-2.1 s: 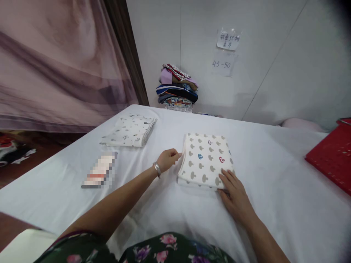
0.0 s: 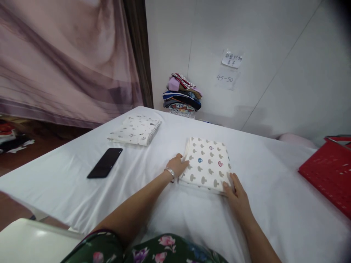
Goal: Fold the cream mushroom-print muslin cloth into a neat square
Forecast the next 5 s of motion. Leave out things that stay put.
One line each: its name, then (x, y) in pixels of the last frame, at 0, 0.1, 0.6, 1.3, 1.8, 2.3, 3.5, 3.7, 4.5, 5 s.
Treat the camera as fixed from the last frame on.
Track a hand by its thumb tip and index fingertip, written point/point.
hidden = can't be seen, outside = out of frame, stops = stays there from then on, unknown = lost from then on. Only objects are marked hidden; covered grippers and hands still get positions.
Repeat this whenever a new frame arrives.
cream mushroom-print muslin cloth: (207, 163) (207, 163) (212, 168) (212, 166) (214, 167) (210, 168) (210, 169) (211, 168) (217, 165) (217, 165)
left hand: (187, 161)/(182, 158) (188, 161)/(183, 158) (193, 170)/(188, 165) (191, 169)/(188, 165) (195, 160)/(193, 154) (197, 159)/(197, 152) (196, 148)/(191, 142) (194, 151)/(187, 143) (198, 167)/(191, 157) (191, 160)/(191, 160)
right hand: (226, 185)/(230, 174) (226, 184)/(230, 175) (235, 184)/(236, 177) (206, 181)/(206, 171) (196, 168)/(197, 158) (204, 159)/(205, 150) (217, 149)/(220, 145) (222, 157)/(225, 150) unknown

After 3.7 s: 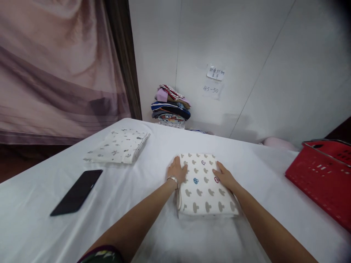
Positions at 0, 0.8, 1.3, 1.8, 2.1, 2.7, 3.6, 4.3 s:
cream mushroom-print muslin cloth: (205, 183) (211, 180) stops
left hand: (186, 165)/(179, 157) (191, 185)/(183, 172) (183, 177)/(183, 176) (181, 163)/(181, 160) (181, 162)/(182, 159) (181, 160)/(181, 158) (183, 159)/(183, 161) (184, 160)/(184, 161)

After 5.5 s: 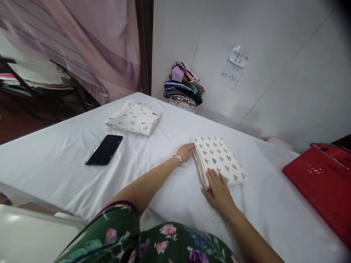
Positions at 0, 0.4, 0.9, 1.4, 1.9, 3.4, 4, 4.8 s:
cream mushroom-print muslin cloth: (218, 160) (216, 160) (215, 159) (216, 160) (216, 160) (215, 160) (212, 157) (212, 155)
left hand: (193, 148)/(196, 146) (197, 158)/(196, 160) (194, 159)/(198, 155) (196, 158)/(198, 156) (195, 155)/(196, 156) (195, 140)/(192, 141) (190, 147)/(186, 145) (191, 147)/(186, 144)
right hand: (206, 188)/(207, 172) (209, 172)/(209, 165) (204, 161)/(203, 157) (207, 159)/(203, 155) (200, 163)/(200, 162) (237, 168)/(239, 166) (237, 153)/(240, 150) (228, 175)/(228, 175)

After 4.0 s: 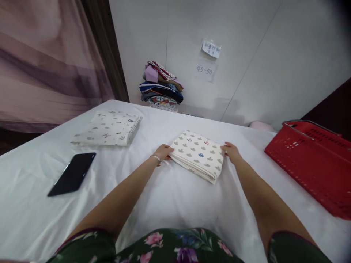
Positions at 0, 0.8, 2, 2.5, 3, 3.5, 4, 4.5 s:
left hand: (174, 149)/(171, 148) (175, 149)/(171, 147) (173, 152)/(170, 148) (171, 150)/(167, 149) (176, 160)/(175, 163) (177, 157)/(176, 162) stops
right hand: (221, 146)/(225, 142) (214, 170)/(215, 169) (198, 174)/(200, 158) (188, 163)/(187, 159) (187, 158)/(184, 159) stops

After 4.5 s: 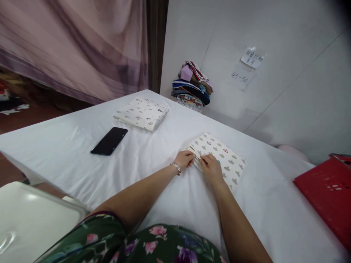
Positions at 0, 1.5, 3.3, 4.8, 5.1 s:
right hand: (202, 159)/(200, 158) (205, 157)/(203, 157) (211, 154)/(208, 153) (208, 156)/(205, 155) (207, 156)/(205, 154)

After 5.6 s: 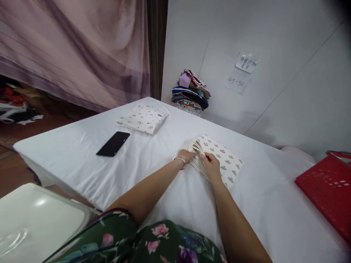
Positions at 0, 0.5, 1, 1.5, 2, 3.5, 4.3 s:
left hand: (197, 154)/(194, 158) (191, 156)/(189, 159) (194, 153)/(192, 156) (190, 158)/(189, 160) (195, 155)/(192, 157) (195, 157)/(194, 157) (194, 158)/(193, 157)

